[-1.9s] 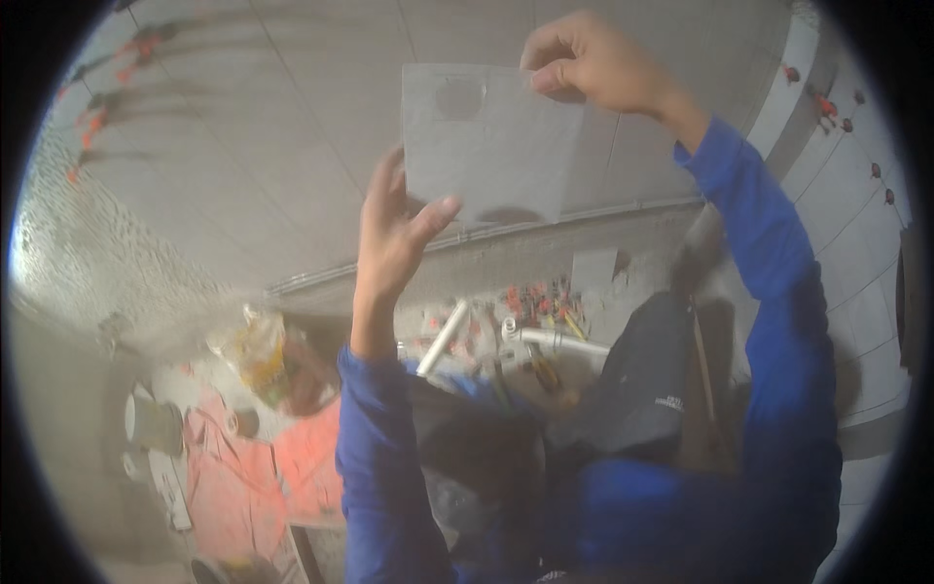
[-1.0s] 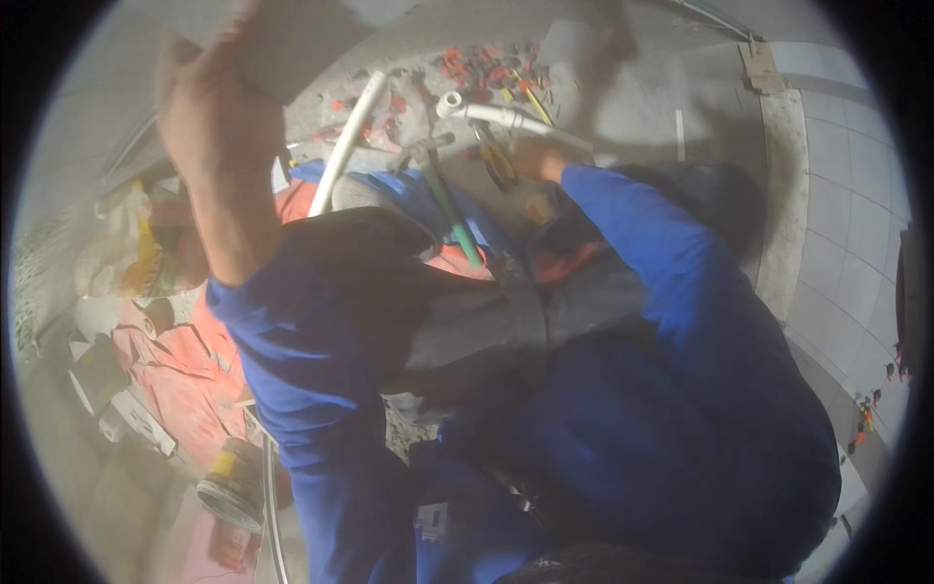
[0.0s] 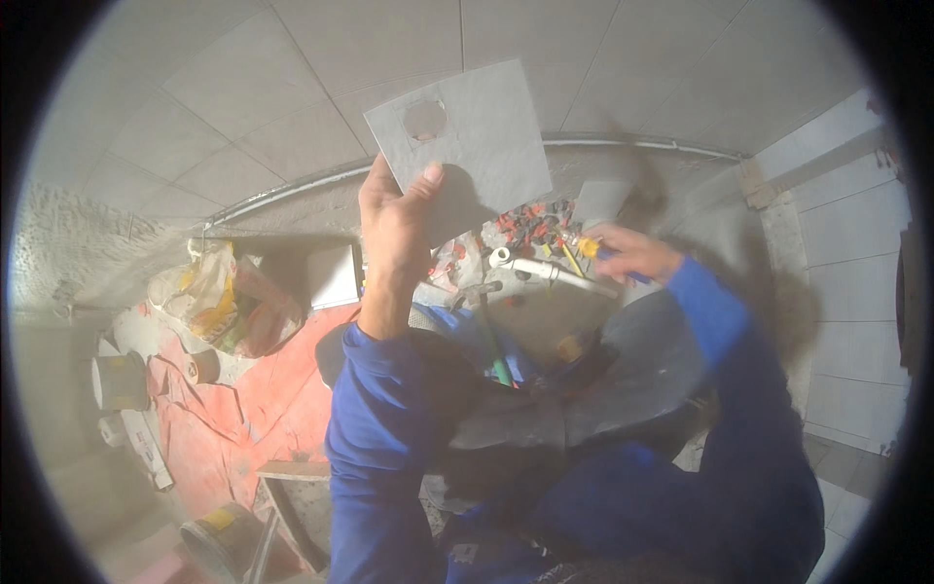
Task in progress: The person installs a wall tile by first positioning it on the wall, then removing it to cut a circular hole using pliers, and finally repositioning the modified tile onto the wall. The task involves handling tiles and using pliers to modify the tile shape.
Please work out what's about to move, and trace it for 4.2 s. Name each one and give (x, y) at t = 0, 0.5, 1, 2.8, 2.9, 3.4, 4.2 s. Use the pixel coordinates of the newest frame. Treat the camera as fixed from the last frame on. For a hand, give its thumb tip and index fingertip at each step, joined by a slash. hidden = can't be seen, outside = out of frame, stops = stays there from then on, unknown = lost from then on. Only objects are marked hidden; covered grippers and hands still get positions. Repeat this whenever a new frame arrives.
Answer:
grey square tile with round hole: (464, 149) (524, 184) (525, 190) (532, 198) stops
yellow and blue pliers: (595, 251) (591, 251) (567, 265) (575, 262) stops
left hand: (435, 161)/(425, 138) (499, 203)/(484, 165) (498, 202)/(487, 170) (505, 203)/(492, 167) stops
right hand: (604, 272)/(583, 243) (596, 284)/(582, 218) (563, 299)/(560, 231) (580, 285)/(570, 219) (578, 289)/(567, 225) stops

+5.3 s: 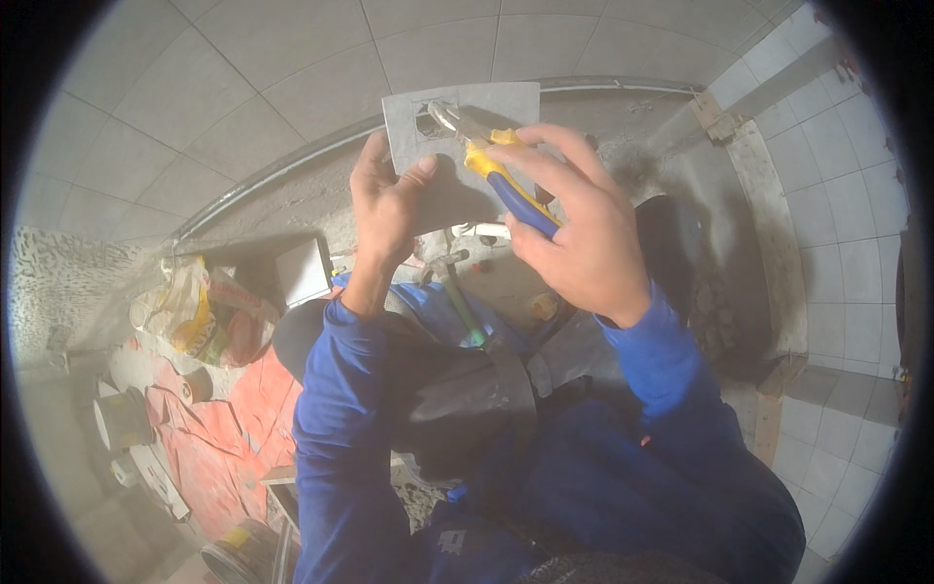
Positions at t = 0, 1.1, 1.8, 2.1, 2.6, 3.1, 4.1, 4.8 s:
yellow and blue pliers: (498, 164) (459, 202) (470, 203) (470, 205) (485, 197) (489, 193) (486, 199) (479, 207)
right hand: (520, 215)/(496, 154) (476, 237)/(460, 159) (482, 244)/(469, 161) (484, 248)/(471, 160) (490, 246)/(476, 161) (494, 244)/(479, 158) (495, 248)/(480, 164) (496, 250)/(477, 166)

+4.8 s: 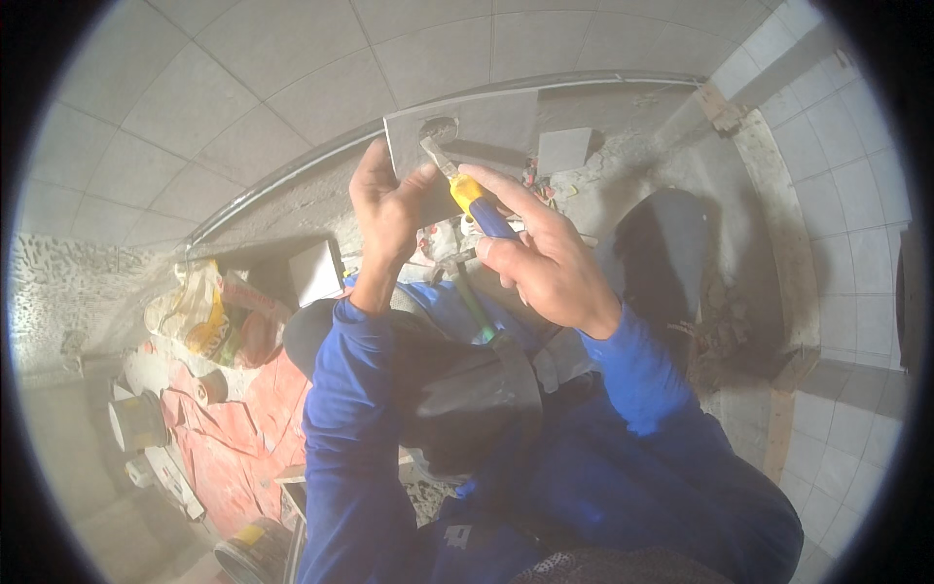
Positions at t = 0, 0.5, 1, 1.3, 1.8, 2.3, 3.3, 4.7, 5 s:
grey square tile with round hole: (464, 149) (465, 149) (463, 153) (464, 155) (469, 164) (468, 166) (475, 179) (499, 246) (519, 281)
yellow and blue pliers: (477, 204) (476, 203) (503, 182) (504, 183) (507, 179) (512, 177) (519, 179) (642, 231) (592, 309)
left hand: (435, 164)/(422, 136) (437, 165)/(423, 137) (437, 162)/(422, 138) (439, 164)/(427, 141) (439, 168)/(427, 156) (439, 166)/(428, 148) (452, 178)/(436, 160) (472, 227)/(466, 190) (495, 268)/(488, 232)
right hand: (494, 246)/(474, 164) (496, 243)/(478, 162) (519, 231)/(502, 153) (518, 231)/(494, 167) (527, 224)/(492, 172) (537, 221)/(496, 174) (557, 215)/(508, 178) (664, 280)/(642, 204) (631, 354)/(604, 299)

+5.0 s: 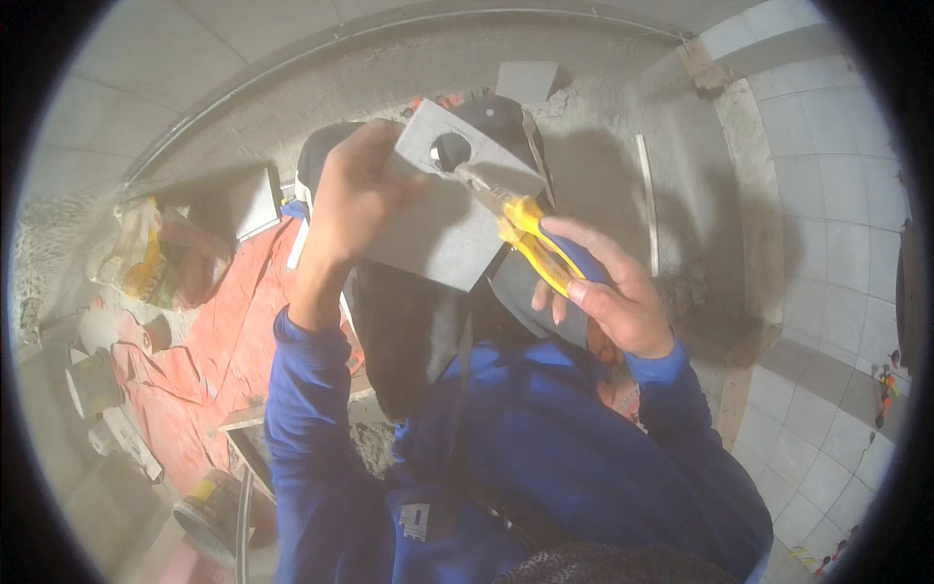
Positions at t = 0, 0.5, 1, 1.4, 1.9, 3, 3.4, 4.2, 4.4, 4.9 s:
grey square tile with round hole: (450, 197) (479, 191) (476, 191) (476, 192) (471, 190) stops
yellow and blue pliers: (533, 232) (563, 242) (535, 228) (539, 221) (522, 216) (514, 208) (512, 208) (514, 205) (517, 202) (520, 198)
left hand: (422, 180)/(418, 141) (441, 196)/(419, 165) (436, 206)/(422, 173) (438, 205)/(422, 173) (440, 205)/(419, 172) (441, 200)/(416, 167) (442, 198)/(417, 164) stops
right hand: (577, 290)/(548, 223) (579, 293)/(568, 260) (571, 277)/(547, 240) (576, 274)/(544, 232) (571, 275)/(526, 229) (565, 260)/(521, 217) (563, 258)/(521, 213) (565, 245)/(530, 206) stops

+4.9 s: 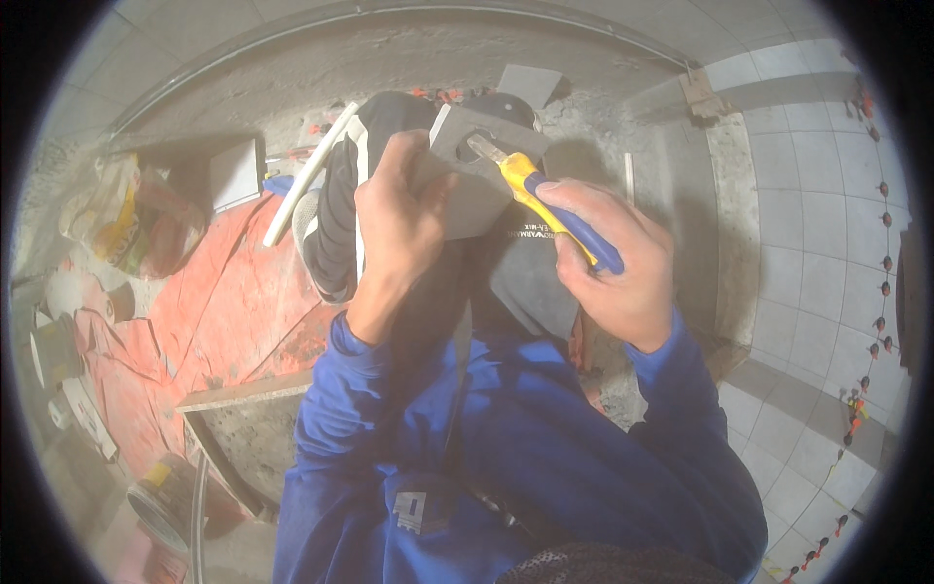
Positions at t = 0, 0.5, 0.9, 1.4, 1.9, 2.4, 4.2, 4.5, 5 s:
grey square tile with round hole: (479, 171) (477, 170) (475, 170) (472, 166) (472, 161) (474, 161) (451, 158) (435, 161) (439, 174)
yellow and blue pliers: (534, 188) (526, 183) (519, 190) (529, 173) (533, 166) (534, 166) (600, 173) (591, 208) (552, 232)
left hand: (445, 180)/(424, 139) (444, 178)/(422, 137) (446, 180)/(422, 137) (444, 169)/(425, 125) (445, 158)/(433, 110) (456, 158)/(444, 111) (415, 184)/(412, 111) (385, 149)/(391, 116) (414, 135)/(418, 105)
right hand: (566, 238)/(542, 190) (561, 233)/(534, 184) (561, 239)/(533, 189) (571, 224)/(540, 177) (573, 212)/(544, 162) (579, 209)/(548, 157) (631, 229)/(633, 159) (676, 236)/(637, 210) (601, 263)/(575, 224)

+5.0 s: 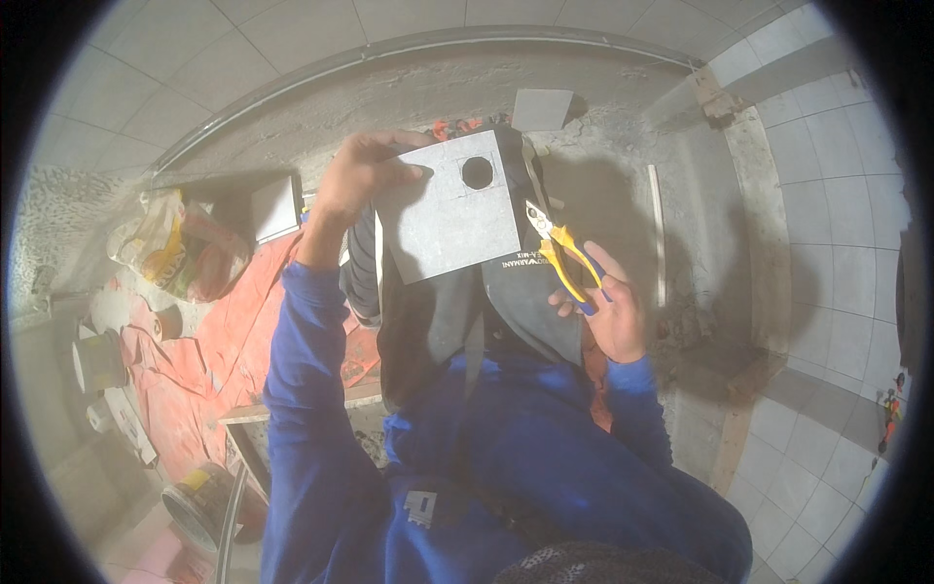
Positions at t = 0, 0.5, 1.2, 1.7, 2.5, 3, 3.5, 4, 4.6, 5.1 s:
grey square tile with round hole: (448, 204) (455, 224) (460, 253) (443, 196) (406, 201) (409, 203) (419, 203) stops
yellow and blue pliers: (562, 251) (562, 242) (537, 164) (535, 144) (531, 264) (482, 280) (479, 288) (475, 281) (476, 278) (473, 272)
left hand: (420, 171)/(424, 142) (396, 162)/(402, 166) (438, 187)/(436, 186) (396, 241)/(391, 201) (399, 105)/(408, 136) (427, 105)/(433, 139) (447, 102)/(447, 141) (449, 102)/(450, 140) stops
right hand: (610, 278)/(586, 242) (583, 266)/(573, 227) (533, 229)/(521, 214) (512, 190)/(521, 174) (544, 323)/(552, 245) (516, 333)/(488, 261) (512, 335)/(486, 274) (521, 323)/(479, 273) (527, 315)/(479, 275) (537, 304)/(476, 275)

